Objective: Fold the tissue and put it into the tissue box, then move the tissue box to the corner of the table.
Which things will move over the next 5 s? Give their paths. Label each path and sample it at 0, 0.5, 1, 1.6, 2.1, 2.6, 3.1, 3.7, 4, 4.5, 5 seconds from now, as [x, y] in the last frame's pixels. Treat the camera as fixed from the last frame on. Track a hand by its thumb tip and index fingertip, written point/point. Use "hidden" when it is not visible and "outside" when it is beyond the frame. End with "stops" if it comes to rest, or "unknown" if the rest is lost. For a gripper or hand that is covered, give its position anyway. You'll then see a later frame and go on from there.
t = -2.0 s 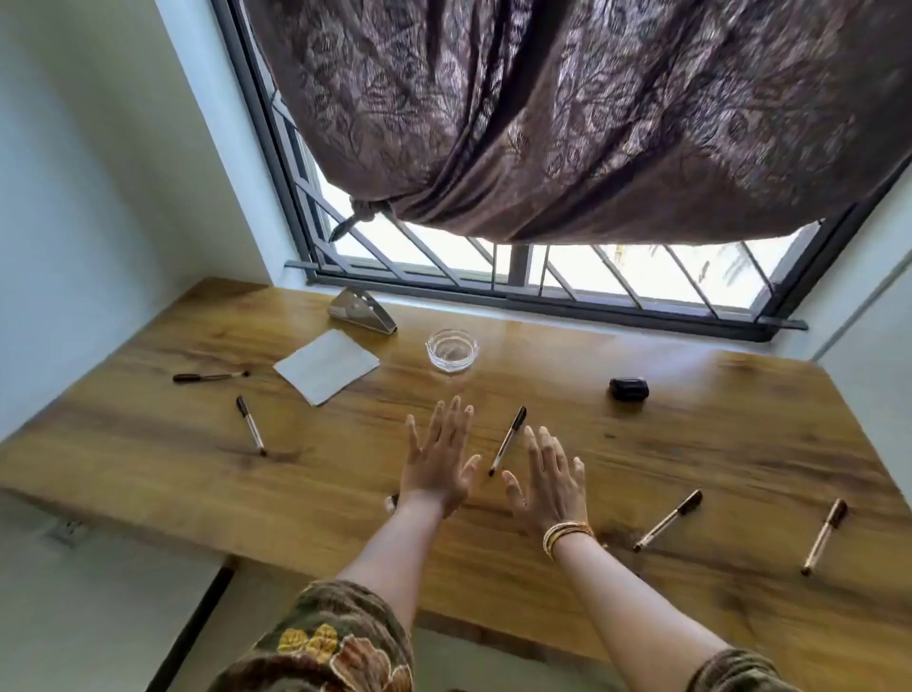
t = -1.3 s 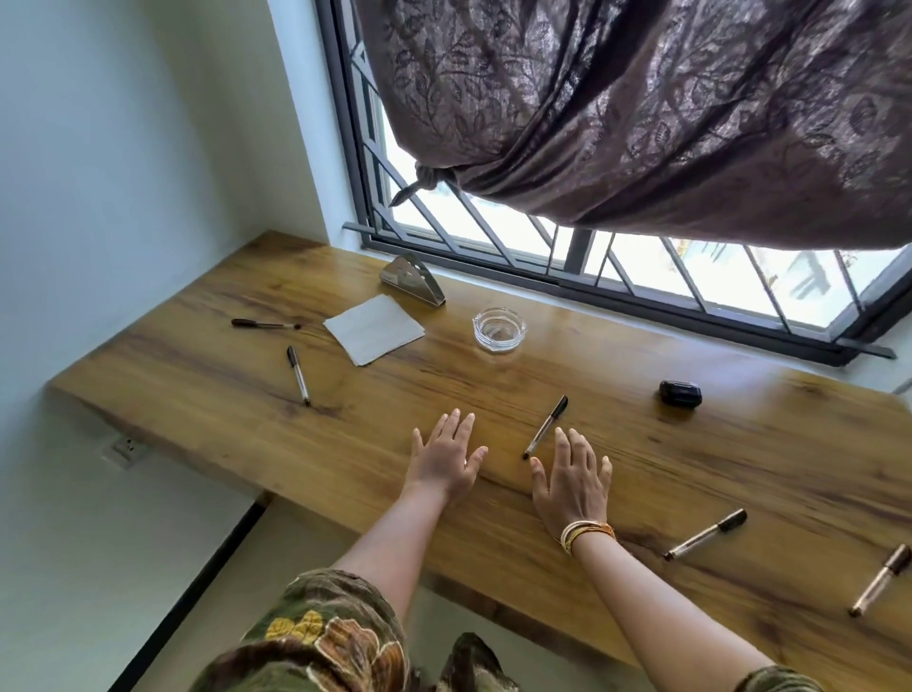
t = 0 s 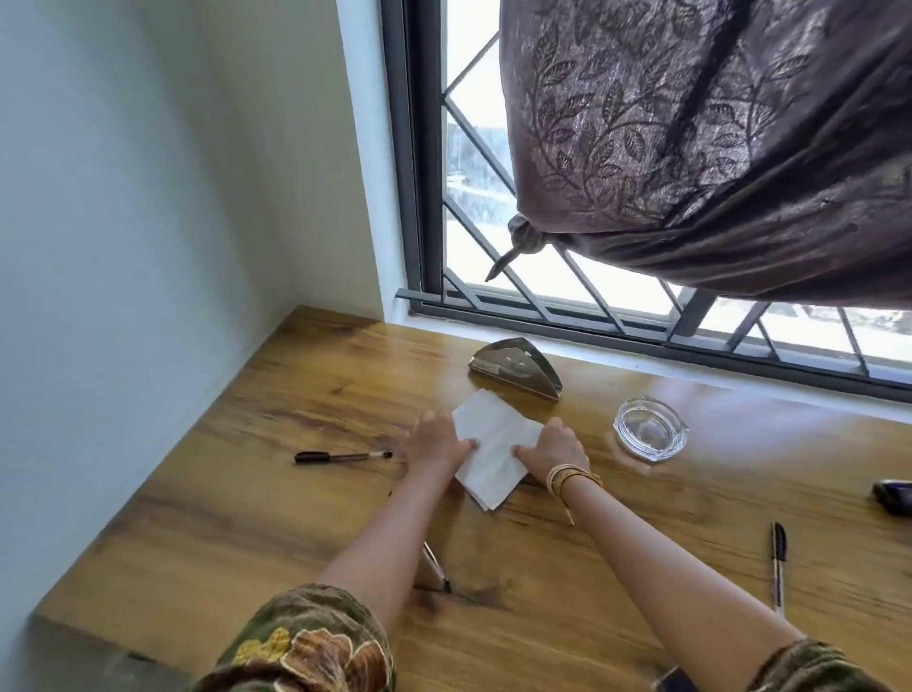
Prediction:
white paper tissue: [493, 447] [506, 456] [519, 473] [503, 478] [497, 449] [511, 468] [514, 469] [514, 469] [514, 469] [515, 472] [542, 372]
metal smiley tissue holder: [516, 367] [516, 367] [516, 367] [516, 367] [516, 367] [516, 367] [515, 365] [525, 396] [534, 404] stops
left hand: [479, 440]/[445, 421] [484, 465]/[469, 463] [483, 454]/[477, 458] [469, 442]/[476, 462] [492, 454]/[489, 451] [465, 426]/[467, 426] [462, 398]/[465, 390] [465, 415]/[459, 400] [476, 431]/[463, 416] [509, 457]/[478, 445] [522, 368]/[508, 365]
right hand: [512, 447]/[542, 435] [528, 436]/[553, 431] [548, 450]/[566, 433] [503, 458]/[495, 461] [514, 500]/[509, 456] [543, 486]/[538, 479] [537, 389]/[561, 366] [552, 409]/[553, 398] [554, 424]/[579, 398] [535, 476]/[555, 470] [568, 374]/[575, 371]

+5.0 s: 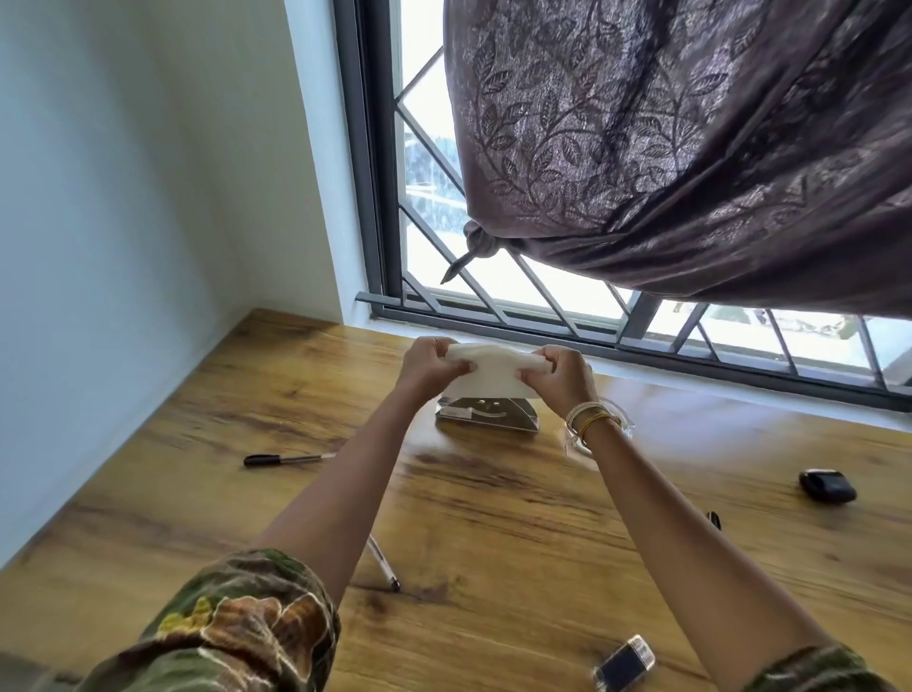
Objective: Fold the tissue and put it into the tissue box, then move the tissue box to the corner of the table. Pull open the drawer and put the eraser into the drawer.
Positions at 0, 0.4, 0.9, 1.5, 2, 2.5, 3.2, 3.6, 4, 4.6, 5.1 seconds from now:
white paper tissue: [493, 371] [489, 361] [487, 389] [486, 399] [445, 408] [352, 427] [210, 344] [214, 332] [212, 334] stops
metal smiley tissue holder: [487, 411] [487, 411] [487, 411] [485, 407] [448, 428] [356, 449] [220, 357] [222, 339] [225, 338] [224, 345] [224, 345]
left hand: [473, 367]/[460, 365] [466, 359]/[459, 351] [456, 391]/[457, 384] [459, 414]/[453, 404] [418, 442]/[411, 434] [321, 469]/[313, 465] [199, 374]/[188, 379] [206, 353]/[196, 365] [208, 361]/[191, 360] [225, 424]/[194, 417] [310, 576]/[276, 555]
right hand: [517, 372]/[522, 370] [513, 366]/[517, 363] [523, 399]/[524, 393] [509, 425]/[522, 412] [477, 439]/[484, 423] [387, 450]/[394, 435] [275, 365]/[293, 354] [279, 370]/[286, 364] [277, 382]/[287, 369] [318, 410]/[328, 403] [402, 532]/[411, 508]

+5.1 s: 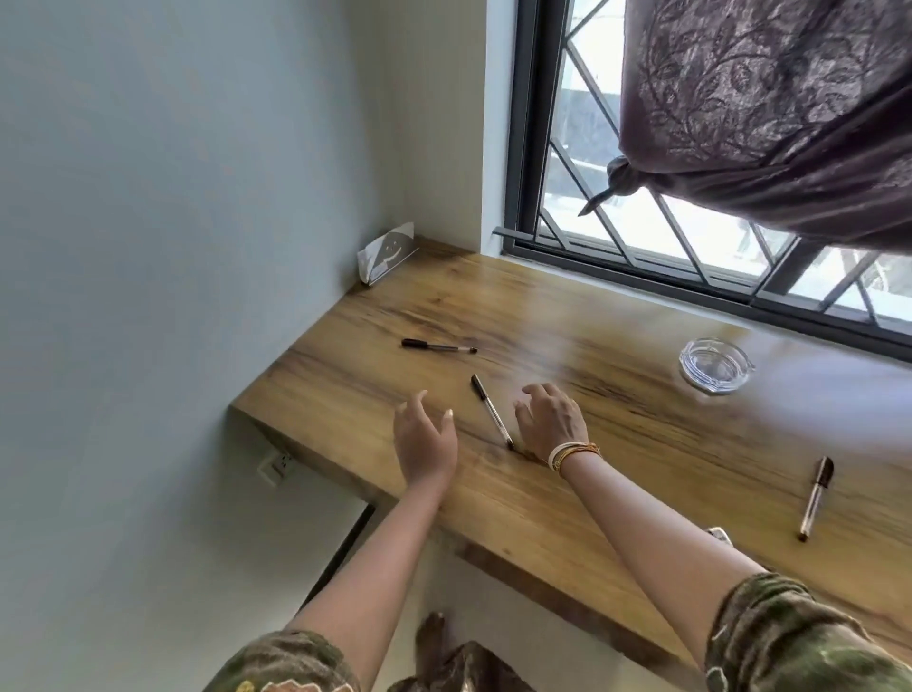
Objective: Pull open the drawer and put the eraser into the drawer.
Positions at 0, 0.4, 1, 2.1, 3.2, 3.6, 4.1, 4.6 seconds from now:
left hand: [452, 417]/[428, 399] [531, 545]/[528, 499] [600, 613]/[609, 558] outside outside outside outside outside/[561, 631]
right hand: [520, 406]/[528, 394] [565, 525]/[563, 500] outside outside outside outside outside outside/[670, 685]

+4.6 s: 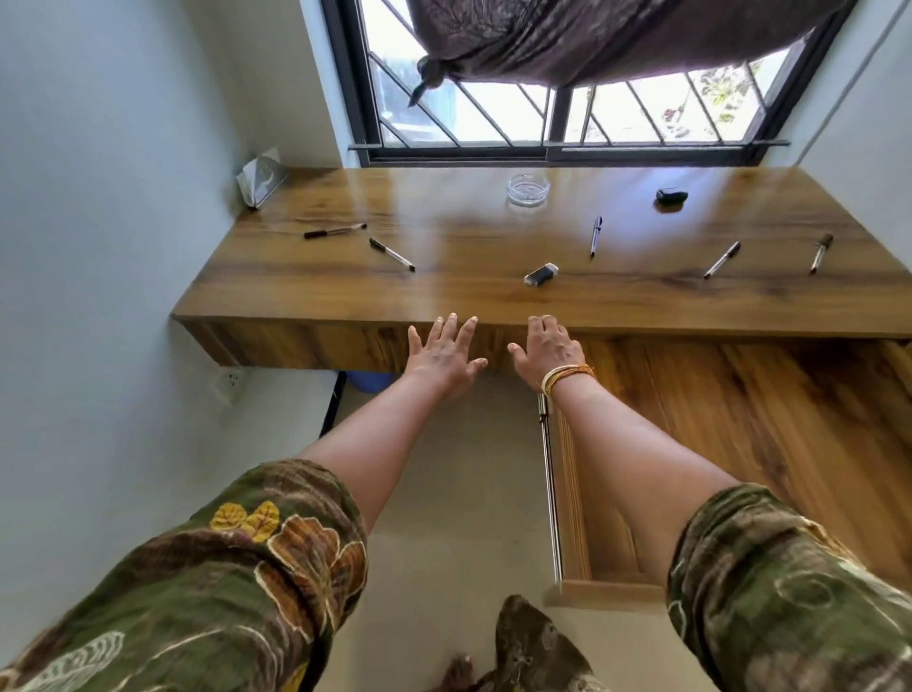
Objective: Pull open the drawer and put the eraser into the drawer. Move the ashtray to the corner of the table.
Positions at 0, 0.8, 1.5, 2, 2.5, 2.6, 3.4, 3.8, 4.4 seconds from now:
eraser with dark sleeve: [540, 274] [568, 324] [596, 375] [579, 380] [580, 381] [580, 379] hidden hidden [561, 334]
left hand: [482, 353]/[469, 312] [510, 296]/[498, 276] [531, 317]/[518, 291] [534, 324]/[519, 293] [526, 356]/[523, 314] [518, 356]/[514, 316] [410, 305]/[401, 284] [448, 249]/[444, 231] [481, 246]/[465, 218]
right hand: [513, 341]/[534, 318] [531, 271]/[555, 267] [588, 373]/[609, 367] [571, 383]/[602, 373] [572, 403]/[593, 381] [577, 390]/[594, 376] [465, 290]/[469, 284] [483, 232]/[491, 228] [528, 184]/[540, 196]

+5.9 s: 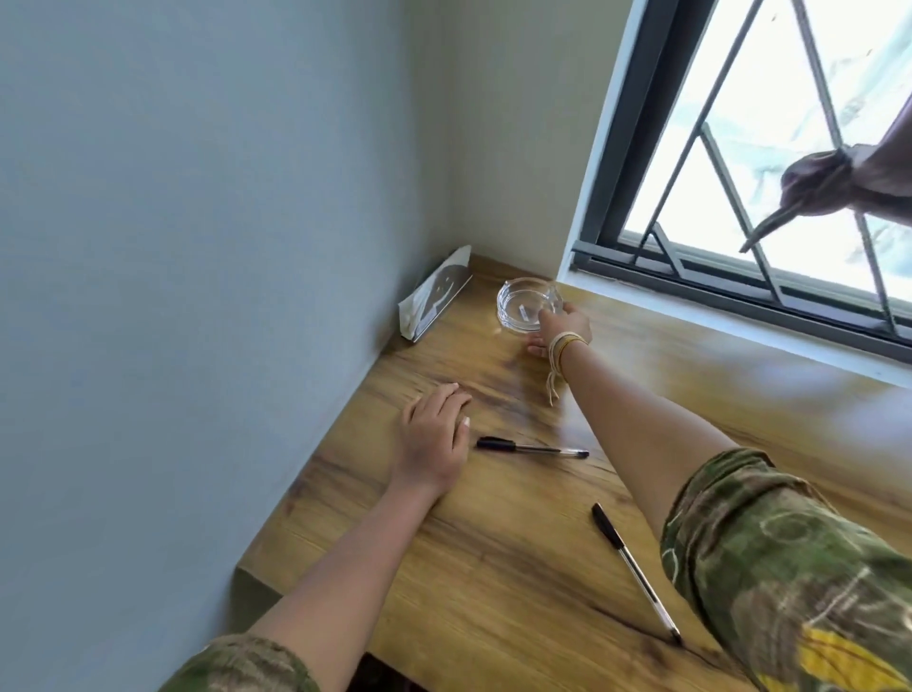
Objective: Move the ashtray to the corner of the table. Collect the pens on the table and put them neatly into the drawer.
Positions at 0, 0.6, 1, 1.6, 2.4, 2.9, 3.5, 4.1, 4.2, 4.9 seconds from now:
black-capped pen: [532, 449] [532, 449] [542, 444] [545, 517] [608, 549] [717, 559] [820, 591] outside outside outside
black-capped pen: [636, 572] [636, 572] [636, 572] [611, 539] [622, 558] [730, 566] [831, 600] outside outside hidden
left hand: [462, 419]/[465, 398] [460, 415]/[467, 393] [473, 431]/[470, 417] [552, 497]/[550, 507] [627, 543]/[624, 540] [747, 557]/[737, 554] [859, 594]/[831, 580] outside outside outside
right hand: [540, 312]/[556, 301] [527, 371]/[536, 361] [558, 454]/[557, 449] [618, 542]/[638, 524] [625, 550]/[615, 544] [789, 582]/[771, 569] outside outside outside outside

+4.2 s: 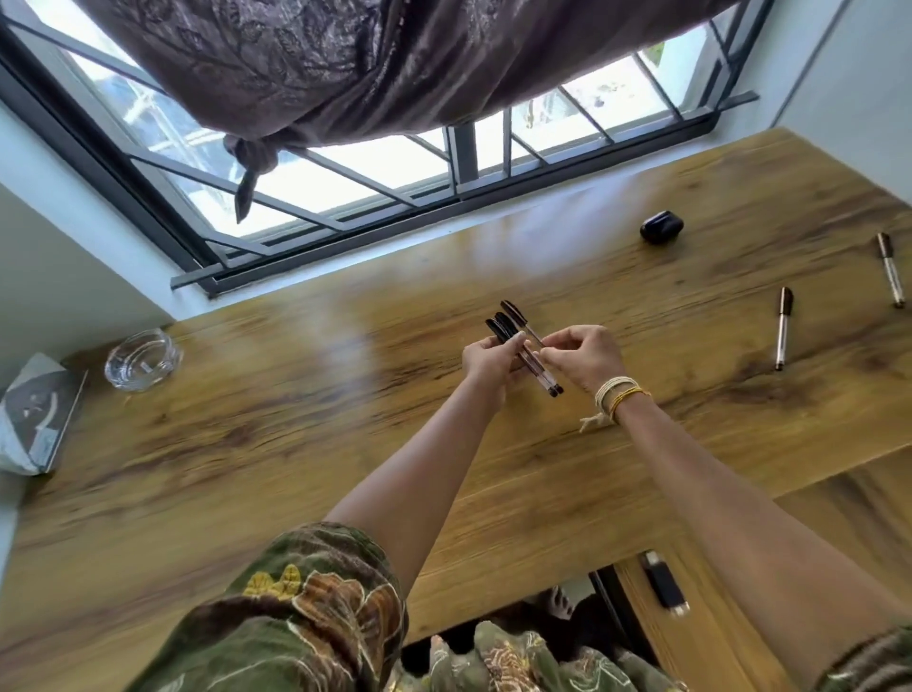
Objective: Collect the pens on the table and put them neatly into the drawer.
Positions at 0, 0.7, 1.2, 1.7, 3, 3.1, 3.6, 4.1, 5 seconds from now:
black-capped pen: [519, 357] [551, 353] [571, 341] hidden hidden hidden hidden hidden hidden
black-capped pen: [782, 328] [782, 328] [782, 308] [614, 316] hidden hidden hidden hidden hidden
black-capped pen: [891, 270] [891, 270] [891, 270] [891, 270] [891, 245] [905, 251] [674, 311] hidden hidden
left hand: [529, 342]/[521, 346] [570, 335]/[556, 336] [587, 326]/[570, 327] [612, 319]/[603, 322] [646, 308]/[631, 311] [646, 306]/[631, 309] [649, 314]/[637, 317] [620, 353]/[615, 354] [527, 529]/[529, 521]
right hand: [537, 351]/[544, 346] [661, 326]/[678, 325] [734, 332]/[749, 327] [617, 329]/[625, 313] [839, 264]/[863, 257] [853, 269]/[866, 263] [680, 343]/[671, 321] [629, 378]/[628, 355] [521, 556]/[528, 526]

